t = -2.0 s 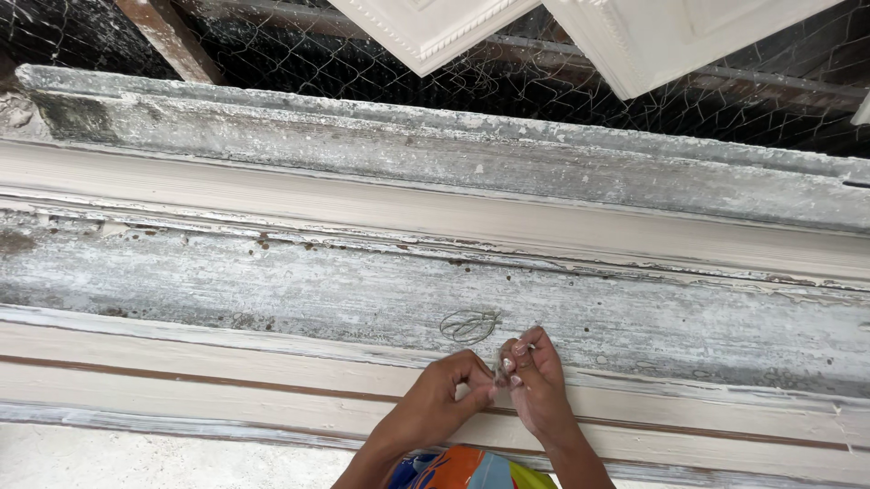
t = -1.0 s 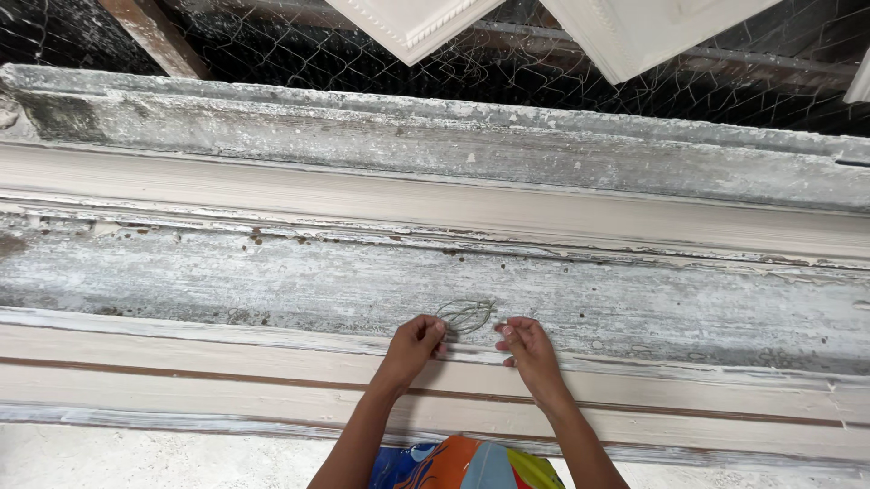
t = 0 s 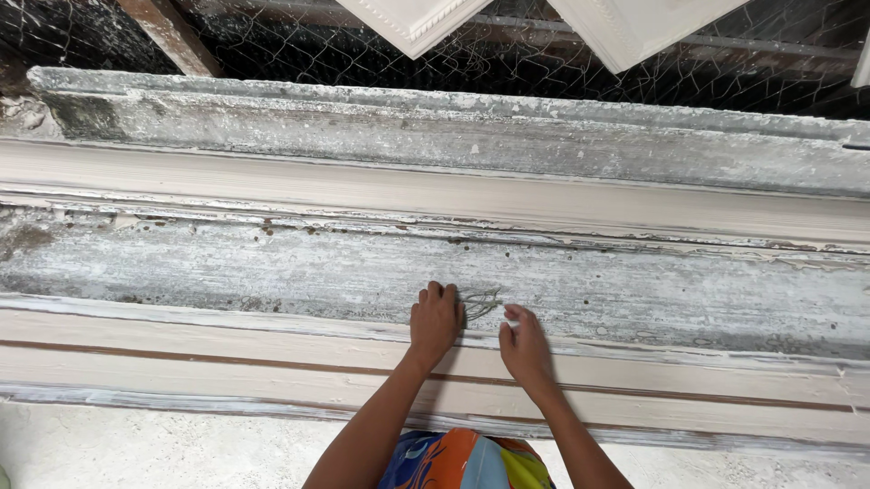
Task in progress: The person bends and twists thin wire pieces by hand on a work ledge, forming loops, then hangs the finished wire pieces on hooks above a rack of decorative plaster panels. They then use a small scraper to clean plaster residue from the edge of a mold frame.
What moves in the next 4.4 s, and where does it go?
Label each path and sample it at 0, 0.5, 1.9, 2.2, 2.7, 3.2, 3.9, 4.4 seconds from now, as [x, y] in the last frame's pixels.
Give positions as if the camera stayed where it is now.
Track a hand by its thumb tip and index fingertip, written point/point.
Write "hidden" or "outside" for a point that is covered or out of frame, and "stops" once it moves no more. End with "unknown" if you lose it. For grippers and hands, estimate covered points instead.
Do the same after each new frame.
bunch of thin wire loops: [477, 302] [477, 313] [644, 126] outside outside outside hidden hidden
left hand: [462, 305]/[453, 292] [463, 308]/[467, 301] [639, 97]/[642, 73] outside outside [638, 128]/[641, 97] [731, 369]/[742, 344] [742, 387]/[731, 356]
right hand: [503, 325]/[509, 309] [480, 321]/[491, 289] [651, 150]/[636, 164] outside outside [627, 328]/[610, 325] [864, 363]/[849, 356] outside

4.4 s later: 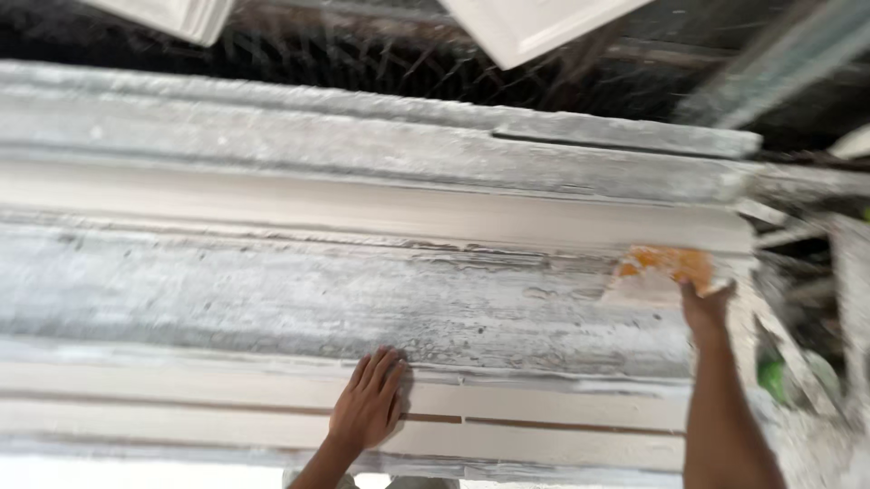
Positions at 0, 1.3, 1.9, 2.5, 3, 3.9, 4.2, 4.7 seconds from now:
orange plaster-covered flat scraper: [659, 274] outside outside outside stops
left hand: [398, 395]/[398, 362] outside outside outside outside outside outside outside
right hand: [674, 264]/[739, 271] outside outside outside outside outside outside outside

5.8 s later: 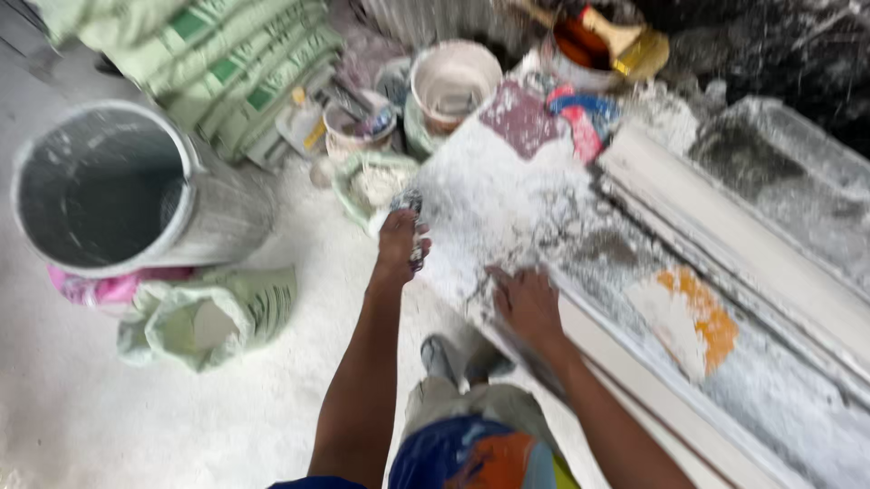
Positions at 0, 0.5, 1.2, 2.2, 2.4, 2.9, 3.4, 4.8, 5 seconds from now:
small metal putty knife: [409, 217] [465, 321] [460, 326] [478, 306] [485, 297] [482, 298] [483, 292] [491, 286] [485, 292]
left hand: [414, 211]/[415, 207] [448, 367]/[472, 324] [443, 362]/[469, 324] [454, 338]/[488, 308] [453, 332]/[489, 304] [462, 323]/[491, 298] [458, 312]/[489, 298] [471, 315]/[494, 296] [470, 314]/[495, 295]
right hand: [497, 294]/[493, 267] [525, 330]/[525, 322] [517, 321]/[525, 328] [516, 321]/[524, 326] [517, 319]/[525, 320] [514, 320]/[524, 320] [518, 318]/[526, 319] [516, 317]/[523, 296] [518, 313]/[528, 298]

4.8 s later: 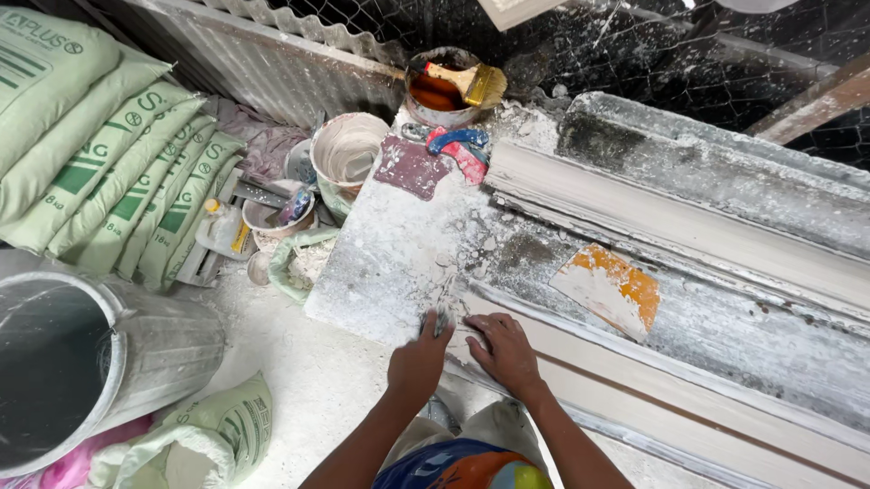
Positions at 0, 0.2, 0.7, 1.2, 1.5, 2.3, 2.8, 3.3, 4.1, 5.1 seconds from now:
small metal putty knife: [439, 322] [435, 329] [442, 313] [449, 301] [450, 300] [451, 290] [451, 286] [456, 290] [627, 347] [574, 331]
left hand: [430, 356]/[446, 330] [429, 355]/[446, 329] [432, 345]/[449, 318] [434, 339]/[452, 311] [441, 327]/[457, 303] [436, 326]/[452, 299] [422, 295]/[450, 302] [438, 294]/[465, 311] [604, 351]/[618, 362] [552, 330]/[572, 348]
right hand: [468, 342]/[468, 321] [470, 338]/[474, 320] [482, 310]/[480, 312] [482, 317]/[482, 318] [486, 314]/[483, 312] [467, 329]/[469, 327] [452, 354]/[458, 342] [593, 374]/[631, 372] [592, 375]/[637, 386] [591, 388]/[638, 405]

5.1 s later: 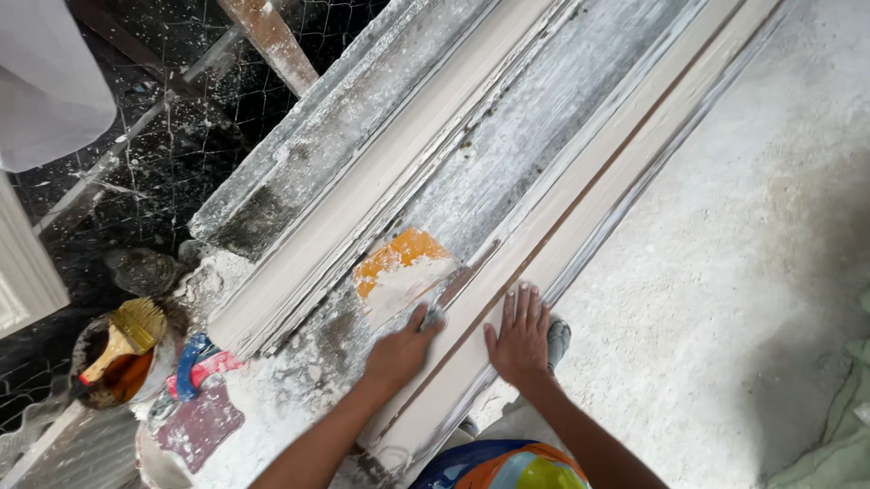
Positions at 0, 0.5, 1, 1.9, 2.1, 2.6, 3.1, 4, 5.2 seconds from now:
small metal putty knife: [431, 316] [492, 257] [549, 184] [546, 186] [625, 90] [580, 139] [596, 125] [692, 5] outside
left hand: [422, 339]/[446, 323] [491, 286]/[505, 264] [552, 204]/[559, 196] [540, 207]/[556, 198] [632, 102]/[643, 97] [589, 157]/[598, 142] [589, 149]/[606, 138] [689, 22]/[704, 11] outside
right hand: [485, 322]/[512, 287] [594, 196]/[612, 165] [596, 174]/[618, 141] [591, 185]/[610, 155] [608, 190]/[618, 159] [674, 71]/[691, 38] [674, 68]/[694, 35] [686, 78]/[702, 45] outside

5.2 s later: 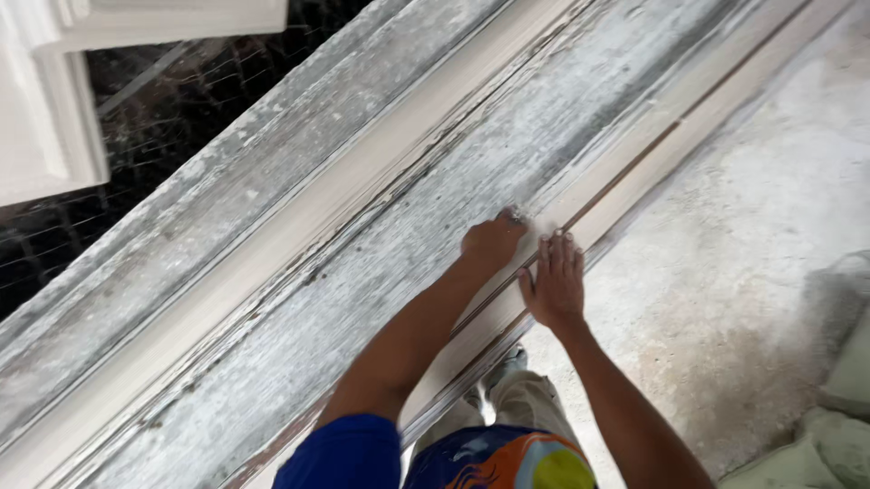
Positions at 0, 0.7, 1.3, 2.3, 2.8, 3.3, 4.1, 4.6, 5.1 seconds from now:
small metal putty knife: [515, 217] [524, 217] [563, 174] [635, 100] [577, 160] [573, 177] [647, 110] [641, 113] [666, 91]
left hand: [509, 241]/[519, 235] [513, 239]/[530, 230] [550, 198]/[571, 191] [641, 115]/[638, 112] [564, 189]/[587, 171] [568, 197]/[588, 176] [638, 133]/[651, 125] [631, 138]/[648, 130] [656, 111]/[670, 104]
right hand: [518, 265]/[546, 229] [546, 263]/[573, 234] [637, 155]/[660, 124] [632, 164]/[654, 136] [692, 152]/[702, 125] [727, 69]/[738, 38] [734, 66]/[748, 39] [731, 69]/[754, 37] [740, 67]/[764, 39]

